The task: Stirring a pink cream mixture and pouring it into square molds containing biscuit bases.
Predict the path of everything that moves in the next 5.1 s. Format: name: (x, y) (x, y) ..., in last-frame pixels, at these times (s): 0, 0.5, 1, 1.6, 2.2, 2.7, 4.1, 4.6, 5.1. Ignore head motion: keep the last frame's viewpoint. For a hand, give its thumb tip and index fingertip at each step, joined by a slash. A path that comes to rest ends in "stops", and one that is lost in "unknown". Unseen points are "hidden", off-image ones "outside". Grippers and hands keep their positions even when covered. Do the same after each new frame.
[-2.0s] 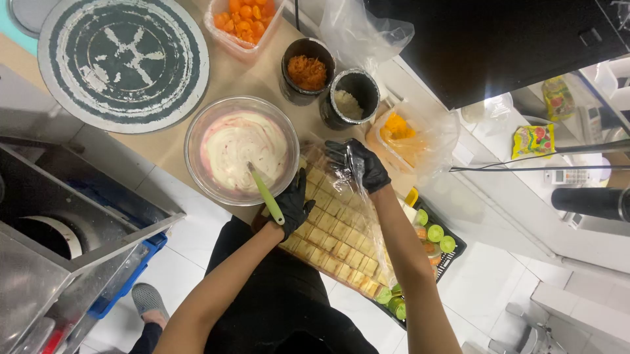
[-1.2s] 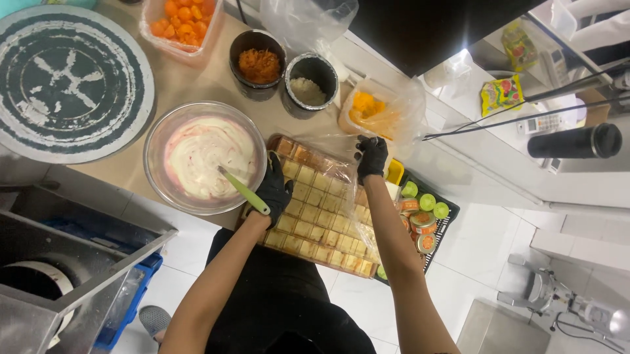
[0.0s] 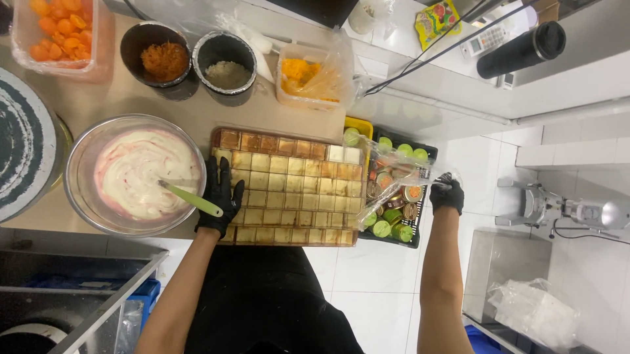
clear plastic wrap: (396, 179) (407, 200) (429, 228) (454, 231) (500, 237) (275, 202) outside hidden hidden
green-handled spatula: (189, 198) (189, 198) (189, 198) (189, 198) (189, 198) (189, 198) (189, 198) (193, 173) (172, 202)
steel bowl of pink cream: (136, 175) (136, 175) (136, 175) (136, 175) (136, 175) (136, 175) (136, 175) (140, 166) (132, 160)
small square mold with biscuit base: (351, 220) (351, 220) (363, 222) (373, 226) (374, 246) hidden hidden hidden hidden
left hand: (240, 183)/(223, 160) (231, 180)/(231, 166) (241, 185)/(238, 168) (363, 246)/(373, 230) (369, 251)/(373, 233) (263, 211)/(271, 182) outside (107, 203)/(107, 199) (113, 204)/(117, 186)
right hand: (452, 175)/(451, 178) (459, 215)/(452, 213) (493, 247)/(475, 226) (511, 248)/(487, 230) (548, 248)/(526, 247) (292, 214)/(290, 202) (192, 215)/(170, 186) (197, 198)/(185, 175) (182, 207)/(178, 189)

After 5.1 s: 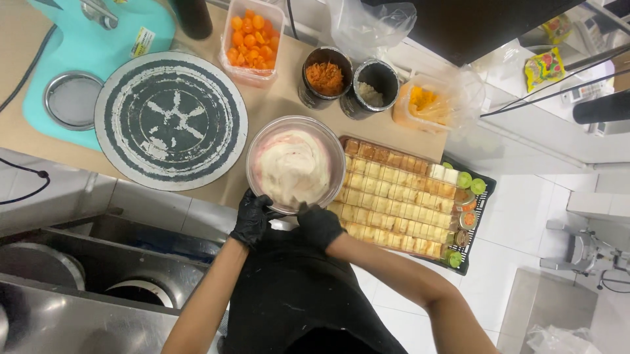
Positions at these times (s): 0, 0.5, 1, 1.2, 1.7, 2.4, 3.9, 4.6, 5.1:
green-handled spatula: (296, 203) (319, 184) (296, 183) (317, 193) (299, 178) (303, 175) (319, 186) (314, 202) (306, 173)
right hand: (314, 210)/(311, 194) (317, 210)/(315, 188) (310, 206)/(306, 187) (315, 208)/(317, 191) (311, 204)/(309, 184) (310, 200)/(309, 186) (318, 210)/(318, 185) (315, 207)/(314, 192) (314, 200)/(311, 179)

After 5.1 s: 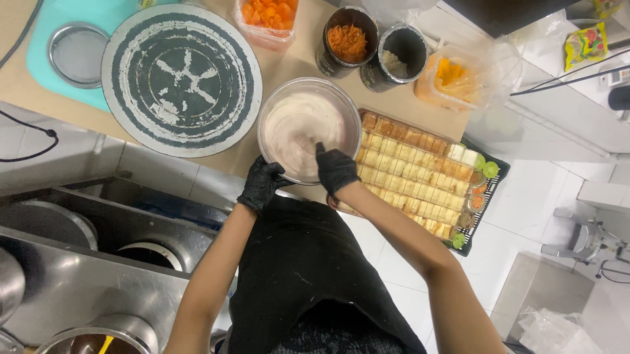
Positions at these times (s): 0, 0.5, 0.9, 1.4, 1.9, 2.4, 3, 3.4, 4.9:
green-handled spatula: (316, 145) (315, 177) (307, 168) (330, 147) (319, 174) (315, 146) (332, 170) (333, 169) (338, 153)
right hand: (324, 172)/(322, 150) (321, 181)/(322, 165) (318, 176)/(321, 164) (327, 170)/(328, 150) (328, 179)/(327, 161) (332, 167)/(324, 146) (338, 183)/(337, 162) (340, 183)/(340, 163) (338, 176)/(336, 153)

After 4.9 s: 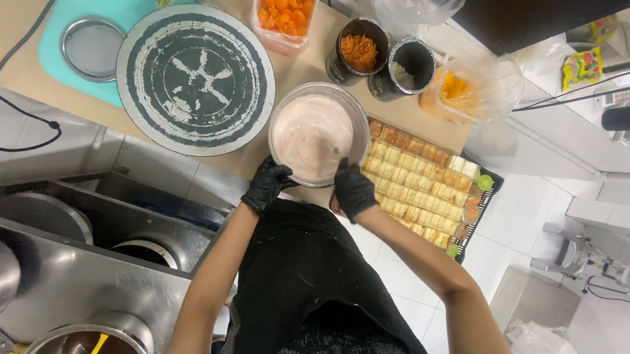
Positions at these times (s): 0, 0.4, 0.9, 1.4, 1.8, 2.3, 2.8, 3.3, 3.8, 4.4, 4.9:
green-handled spatula: (340, 157) (341, 158) (326, 182) (313, 162) (315, 158) (339, 150) (333, 165) (314, 172) (320, 153) (347, 152) (352, 100)
right hand: (339, 180)/(338, 157) (338, 181)/(336, 164) (333, 194)/(336, 182) (323, 186)/(320, 169) (325, 183)/(322, 165) (342, 176)/(340, 154) (344, 181)/(341, 168) (329, 187)/(327, 174) (330, 177)/(329, 167) (356, 164)/(355, 157) (372, 108)/(373, 109)

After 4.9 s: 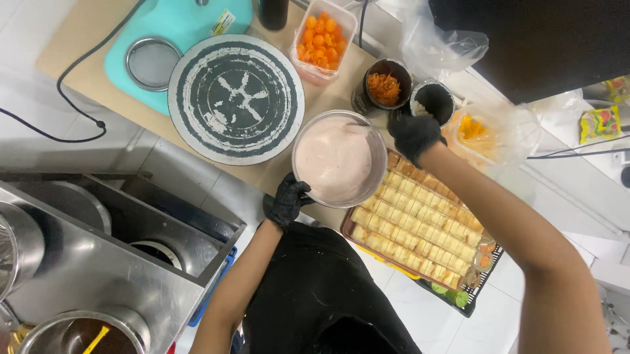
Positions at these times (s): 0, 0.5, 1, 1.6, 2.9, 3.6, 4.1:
green-handled spatula: (374, 126) (353, 179) (355, 179) (329, 192) (358, 183) (353, 168) (354, 194)
right hand: (393, 135)/(393, 137) (361, 185)/(355, 187) (355, 210)/(356, 189) (342, 208)/(339, 193) (358, 205)/(359, 188) (358, 199)/(356, 178) (354, 209)/(355, 193)

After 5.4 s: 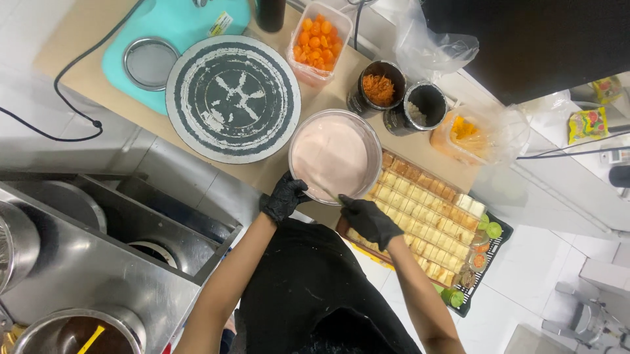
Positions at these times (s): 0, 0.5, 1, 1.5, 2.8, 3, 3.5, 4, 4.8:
green-handled spatula: (331, 195) (328, 189) (332, 181) (341, 166) (342, 164) (334, 196) (333, 163) (362, 192) (339, 167)
right hand: (343, 209)/(340, 193) (340, 202)/(336, 191) (341, 197)/(337, 184) (343, 186)/(344, 175) (350, 192)/(348, 171) (342, 209)/(340, 196) (349, 169)/(344, 165) (373, 193)/(374, 197) (340, 195)/(340, 195)

